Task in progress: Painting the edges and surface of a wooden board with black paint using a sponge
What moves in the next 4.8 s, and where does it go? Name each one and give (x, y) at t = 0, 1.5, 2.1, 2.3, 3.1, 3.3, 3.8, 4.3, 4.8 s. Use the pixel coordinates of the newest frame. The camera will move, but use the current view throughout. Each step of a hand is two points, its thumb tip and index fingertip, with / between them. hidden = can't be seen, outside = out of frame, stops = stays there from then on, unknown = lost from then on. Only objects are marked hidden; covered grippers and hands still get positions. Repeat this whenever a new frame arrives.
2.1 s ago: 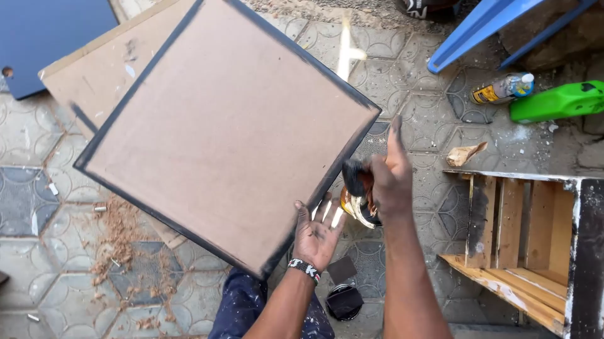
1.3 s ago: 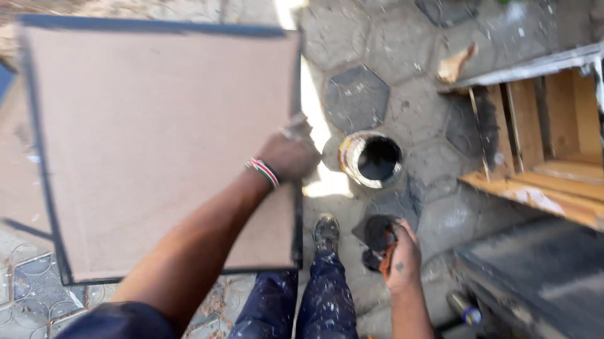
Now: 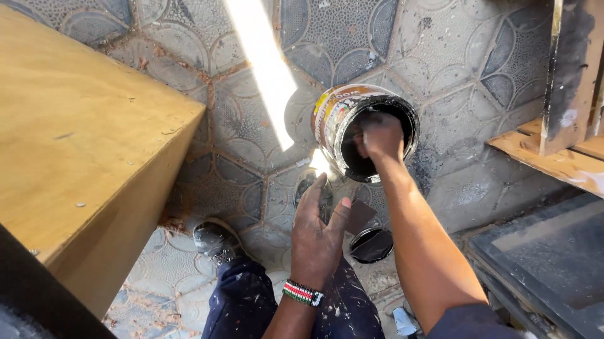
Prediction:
orange sponge soaked in black paint: (363, 139) (369, 173) (308, 253) (238, 277) (206, 310) hidden (159, 293) (38, 160) outside
left hand: (346, 200)/(324, 175) (354, 205)/(354, 231) unknown
right hand: (365, 126)/(356, 134) (370, 162)/(359, 158) (325, 257)/(298, 208) (240, 271)/(247, 229) (208, 293)/(220, 253) unknown

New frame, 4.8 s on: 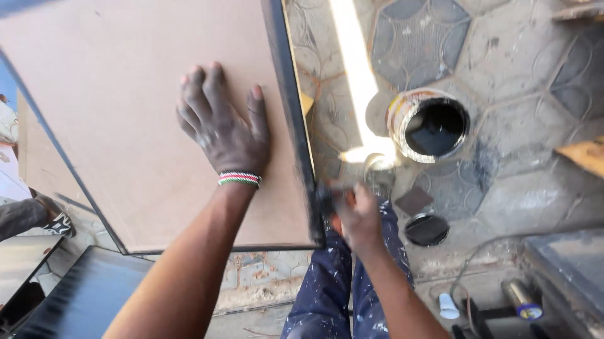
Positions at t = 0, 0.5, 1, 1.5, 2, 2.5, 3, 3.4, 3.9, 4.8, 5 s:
orange sponge soaked in black paint: (330, 202) outside (333, 251) (337, 218) (333, 100) outside (332, 90) (343, 250) (340, 196) outside outside
left hand: (255, 90)/(215, 65) (259, 89)/(214, 62) (252, 87)/(217, 64) (256, 85)/(217, 63) (267, 87)/(218, 59) (274, 85)/(220, 57) (272, 88)/(219, 62) (256, 86)/(218, 65) (256, 87)/(212, 67) (268, 87)/(218, 61) (265, 85)/(218, 60)
right hand: (331, 192)/(331, 182) outside (334, 258)/(345, 265) (327, 206)/(316, 205) (319, 82)/(315, 87) outside (335, 80)/(336, 74) (340, 245)/(343, 242) (339, 192)/(348, 183) outside outside

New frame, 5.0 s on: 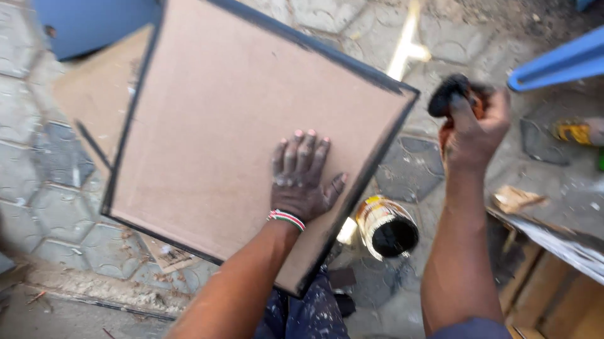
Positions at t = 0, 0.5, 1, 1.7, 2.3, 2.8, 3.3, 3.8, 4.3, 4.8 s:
square wooden board with black painted edges: (253, 141) (253, 141) (253, 141) (253, 141) (253, 141) (253, 141) (253, 141) (253, 141) (185, 168) (227, 153)
orange sponge soaked in black paint: (451, 102) (368, 194) (307, 313) (430, 91) (371, 194) (331, 267) (360, 277) (324, 280) (60, 291) (61, 294)
left hand: (344, 174)/(327, 139) (342, 171)/(326, 140) (337, 168)/(320, 136) (344, 180)/(326, 141) (344, 181)/(325, 145) (339, 179)/(321, 147) (342, 177)/(323, 145) (251, 196)/(267, 168) (70, 227)/(79, 209) (123, 194)/(106, 190)
right hand: (455, 96)/(471, 88) (371, 200)/(373, 198) (310, 307)/(314, 300) (434, 83)/(440, 81) (371, 176)/(361, 187) (324, 253)/(322, 257) (366, 267)/(363, 271) (332, 277)/(333, 267) (34, 287)/(45, 229) (43, 285)/(42, 235)

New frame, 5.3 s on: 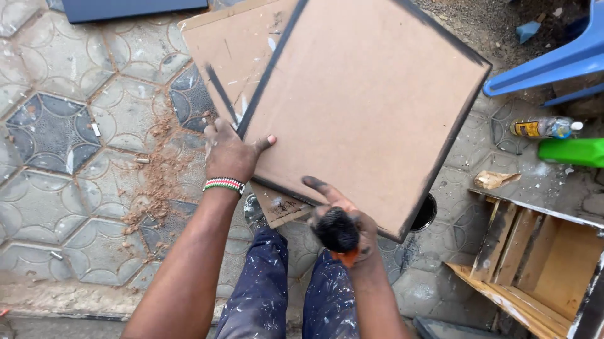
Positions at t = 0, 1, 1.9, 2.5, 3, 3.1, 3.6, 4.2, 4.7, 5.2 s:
square wooden board with black painted edges: (359, 113) (363, 135) (361, 111) (435, 167) stops
orange sponge soaked in black paint: (338, 234) (434, 217) (464, 212) (473, 248) (471, 242) (453, 236) (406, 207) stops
left hand: (275, 135)/(228, 127) (378, 233)/(357, 242) (417, 213)/(407, 213) (470, 246)/(468, 250) (471, 242)/(463, 256) (450, 246)/(450, 239) (419, 232)/(407, 224) (417, 225)/(409, 221) (420, 224)/(412, 222) (415, 220)/(407, 219)
right hand: (343, 216)/(306, 179) (447, 214)/(453, 193) (477, 205)/(470, 187) (491, 241)/(472, 221) (479, 240)/(477, 237) (458, 234)/(455, 230) (407, 205)/(406, 206) (416, 213)/(419, 213) (413, 205)/(410, 204) (414, 209)/(410, 209)

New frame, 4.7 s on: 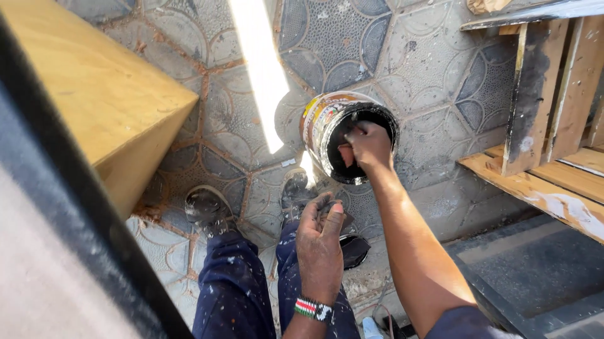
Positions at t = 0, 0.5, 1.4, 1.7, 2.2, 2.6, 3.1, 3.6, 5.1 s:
orange sponge soaked in black paint: (347, 141) (353, 142) (351, 151) (345, 152) (344, 163) (338, 168) (344, 158) (339, 177) (216, 285)
left hand: (337, 206)/(332, 194) (326, 201)/(324, 193) (318, 196)/(318, 191) (317, 195)/(318, 190) (317, 194)/(314, 185) (329, 195)/(328, 194) (309, 192)/(324, 200) (339, 201)/(341, 221) unknown
right hand: (348, 134)/(345, 132) (361, 132)/(355, 136) (358, 147)/(351, 147) (353, 144)/(352, 146) (352, 151)/(354, 156) (350, 161)/(343, 167) (352, 151)/(351, 145) (343, 164)/(343, 177) (211, 261)/(216, 241)

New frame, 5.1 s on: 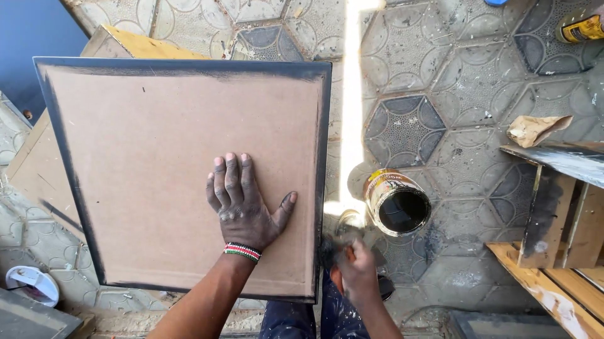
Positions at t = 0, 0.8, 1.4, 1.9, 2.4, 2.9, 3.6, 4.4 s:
orange sponge soaked in black paint: (333, 258) (334, 216) (327, 218) (330, 275) (331, 220) (348, 38) (316, 321) (337, 208)
left hand: (296, 192)/(244, 157) (295, 192)/(245, 157) (288, 200)/(243, 167) (290, 205)/(243, 173) (291, 205)/(244, 175) (296, 205)/(250, 174) (280, 195)/(243, 168) (292, 208)/(248, 175)
right hand: (335, 249)/(335, 242) (336, 211)/(335, 205) (330, 213)/(332, 226) (326, 277)/(340, 248) (332, 216)/(341, 222) (341, 20)/(354, 16) (319, 324)/(319, 316) (335, 193)/(327, 200)

